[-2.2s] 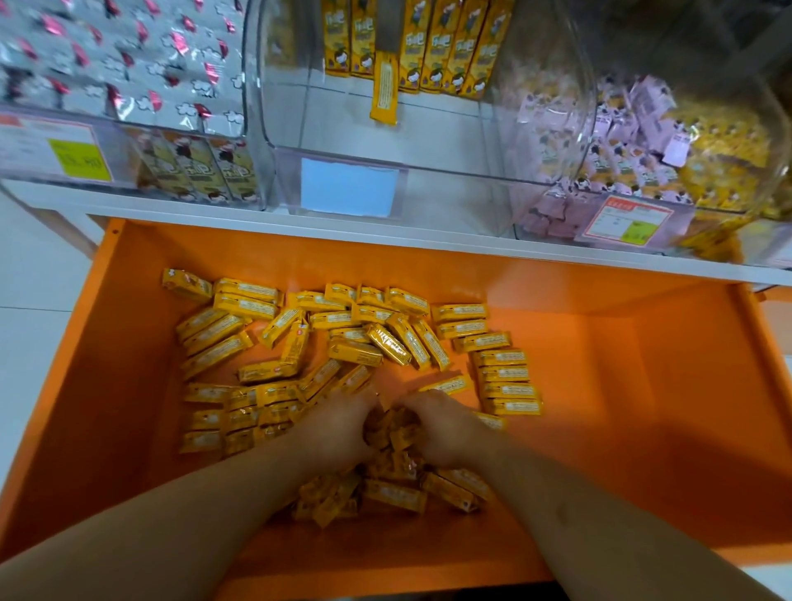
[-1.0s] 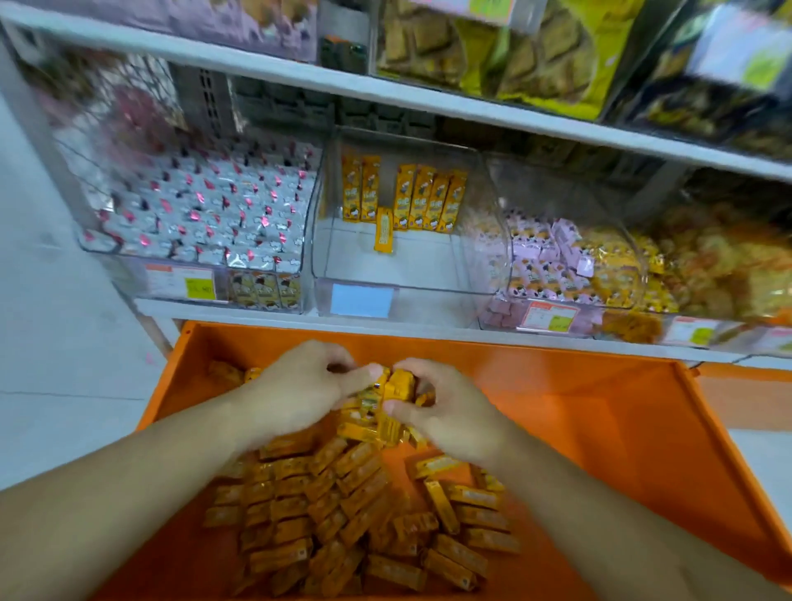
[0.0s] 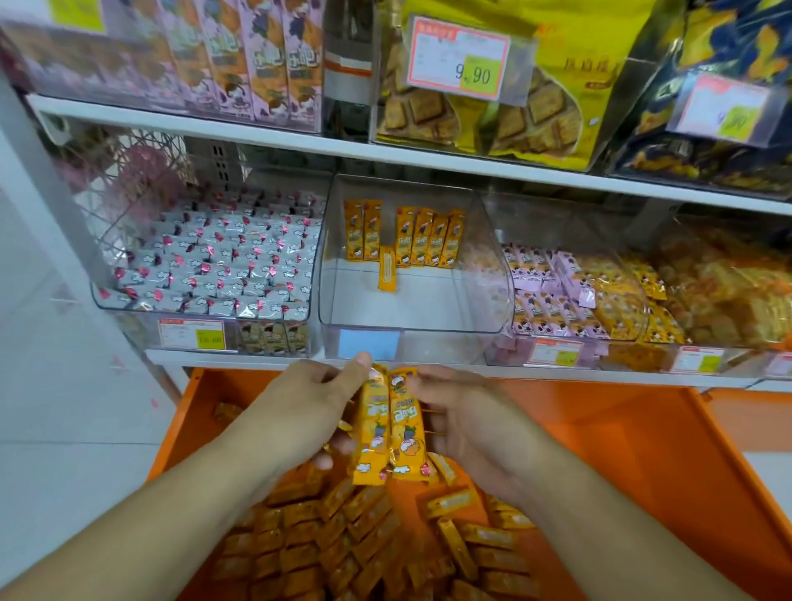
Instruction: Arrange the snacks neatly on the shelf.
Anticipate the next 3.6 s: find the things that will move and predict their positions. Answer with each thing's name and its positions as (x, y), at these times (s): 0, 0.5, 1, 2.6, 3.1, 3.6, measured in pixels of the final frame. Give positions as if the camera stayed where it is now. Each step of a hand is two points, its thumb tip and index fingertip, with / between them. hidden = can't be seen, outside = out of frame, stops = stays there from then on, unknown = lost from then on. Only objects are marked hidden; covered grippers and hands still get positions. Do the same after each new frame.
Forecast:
yellow snack packet: (372, 425) (378, 386) (334, 272) (392, 314) stops
yellow snack packet: (407, 424) (406, 416) (408, 283) (367, 229) (367, 222) (367, 222)
left hand: (371, 349)/(371, 396) (394, 421)/(405, 359) (339, 263)/(326, 241) unknown
right hand: (407, 387)/(386, 382) (416, 381)/(409, 364) (430, 285)/(430, 276) (380, 237)/(375, 206) (381, 260)/(387, 241) (382, 280)/(378, 251)

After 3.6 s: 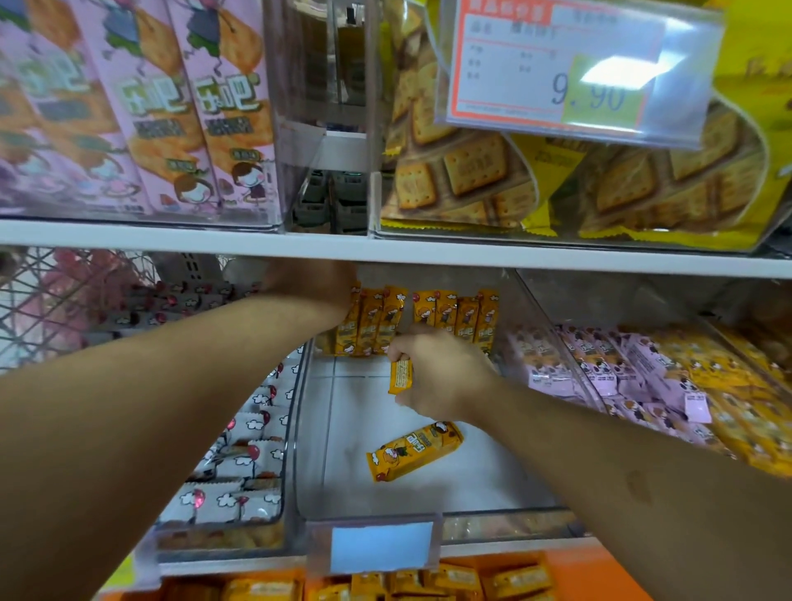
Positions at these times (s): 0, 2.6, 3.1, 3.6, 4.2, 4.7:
yellow snack packet: (415, 450) (415, 450) (415, 450) (415, 450) (405, 448) (357, 336)
yellow snack packet: (401, 373) (425, 334) (404, 323) stops
right hand: (396, 396)/(388, 354) (426, 327)/(435, 284) unknown

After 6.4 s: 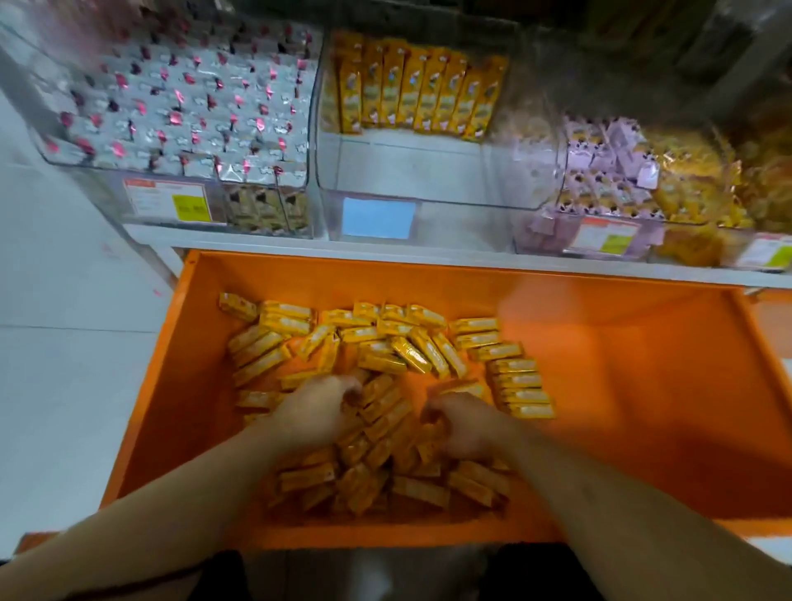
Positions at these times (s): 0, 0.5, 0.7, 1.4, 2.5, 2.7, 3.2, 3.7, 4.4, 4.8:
yellow snack packet: hidden (374, 386) (389, 361) (375, 384) (373, 312) (383, 287) (409, 274) (369, 264) (459, 204) (461, 101)
yellow snack packet: hidden hidden hidden (417, 440) (468, 290) (477, 270) (456, 233) (496, 275) (483, 227) (480, 116)
left hand: (359, 419)/(366, 399) (378, 401)/(377, 382) (393, 390)/(394, 383) (382, 399)/(367, 386) (356, 289)/(379, 289) (388, 359)/(401, 281) (387, 296)/(395, 260) (369, 248)/(380, 256) (499, 197)/(498, 162) (485, 103)/(472, 77)
right hand: (438, 449)/(426, 424) (413, 409)/(414, 392) (388, 374)/(391, 352) (413, 453)/(410, 405) (490, 274)/(468, 299) (491, 241)/(484, 276) (489, 219)/(464, 227) (502, 196)/(489, 236) (509, 183)/(506, 159) (558, 196)/(559, 132)

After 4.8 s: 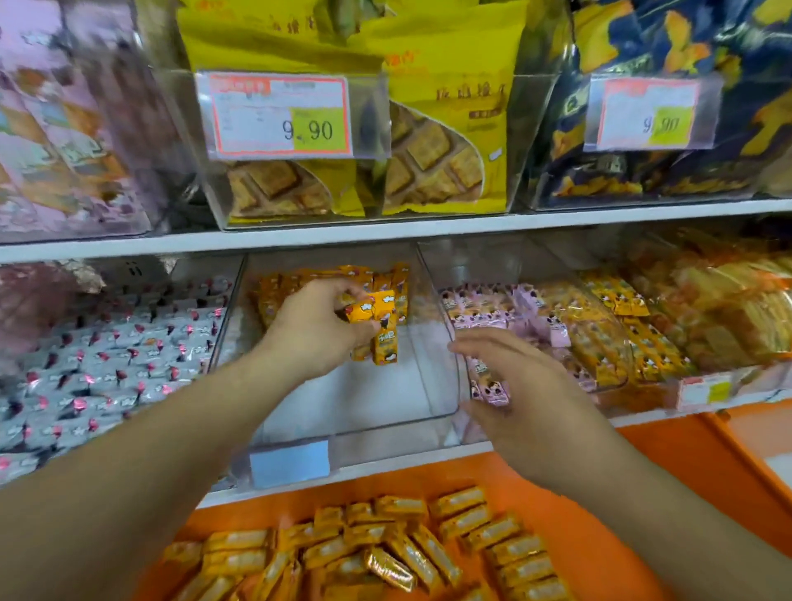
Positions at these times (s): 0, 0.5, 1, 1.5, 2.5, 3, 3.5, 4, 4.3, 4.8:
yellow snack packet: (361, 322) (388, 310) stops
yellow snack packet: (385, 326) (407, 315) stops
pair of yellow snack packets: (401, 565) (401, 565) (401, 565) (401, 565) (401, 565) (401, 565) (396, 552) (401, 561) (389, 561) (366, 552)
left hand: (382, 323)/(367, 302) (401, 305)/(392, 279) (397, 308)/(373, 281) (385, 310)/(374, 314) (386, 332)/(371, 328) outside (354, 582)/(354, 554) (362, 591)/(372, 561) (365, 599)/(365, 551) outside/(314, 563)
right hand: (467, 404)/(448, 346) (474, 387)/(451, 346) (475, 390)/(451, 344) (477, 393)/(451, 347) (487, 403)/(466, 346) outside/(414, 591) (369, 575)/(393, 536) (387, 591)/(408, 538) (372, 596)/(374, 541) outside/(341, 558)

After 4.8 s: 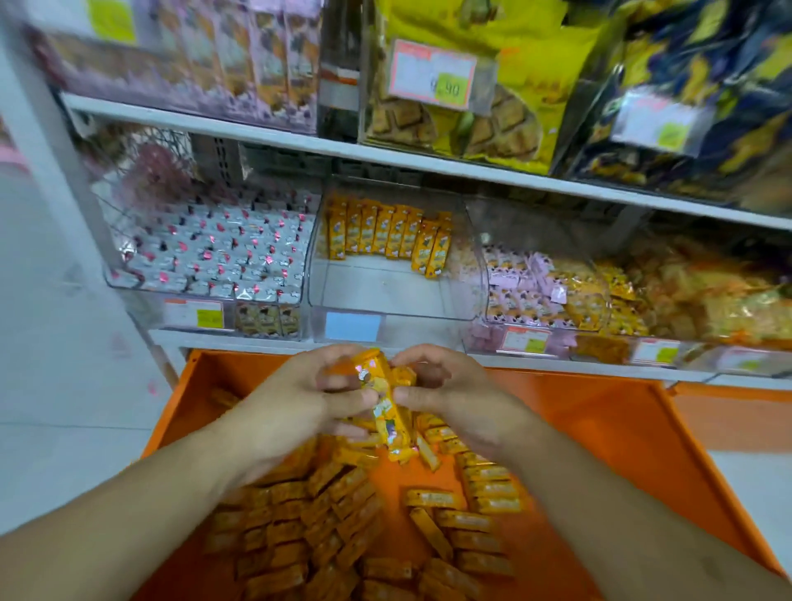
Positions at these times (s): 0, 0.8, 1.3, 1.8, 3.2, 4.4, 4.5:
pair of yellow snack packets: (387, 404) (392, 373) (382, 382) (377, 348) (388, 254) (395, 249) (395, 249)
left hand: (376, 401)/(381, 362) (380, 336)/(382, 332) (377, 417)/(392, 339) (362, 343)/(360, 325) (404, 238)/(394, 220) (408, 237)/(397, 212) (404, 240)/(395, 213)
right hand: (393, 400)/(390, 373) (428, 343)/(410, 318) (409, 355)/(401, 317) (410, 352)/(410, 331) (479, 297)/(467, 271) (479, 307)/(465, 282) (478, 307)/(465, 281)

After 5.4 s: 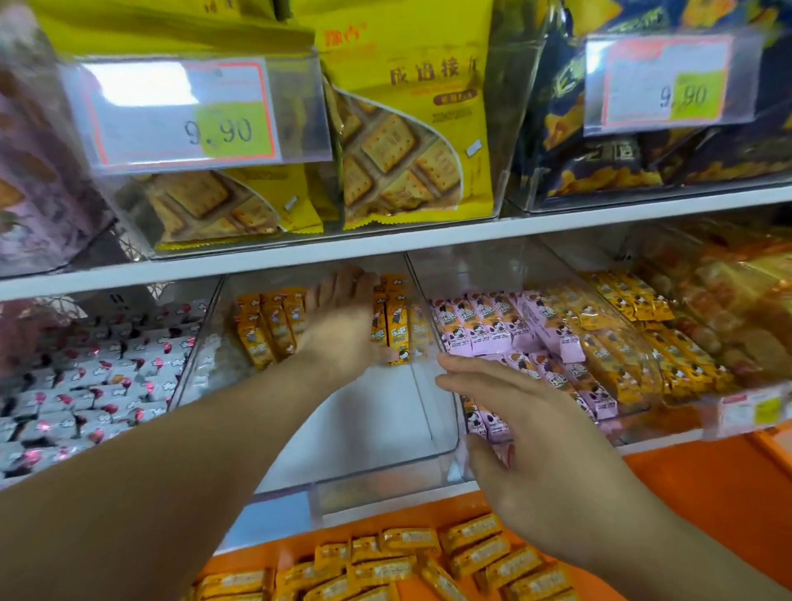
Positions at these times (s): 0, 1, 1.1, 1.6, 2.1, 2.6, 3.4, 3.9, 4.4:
left hand: (395, 358)/(373, 279) (365, 335)/(352, 294) (368, 328)/(358, 292) (372, 309)/(364, 292) (373, 309)/(362, 288) (362, 320)/(352, 283) (372, 296)/(366, 295) (361, 306)/(353, 286) (323, 331)/(321, 297)

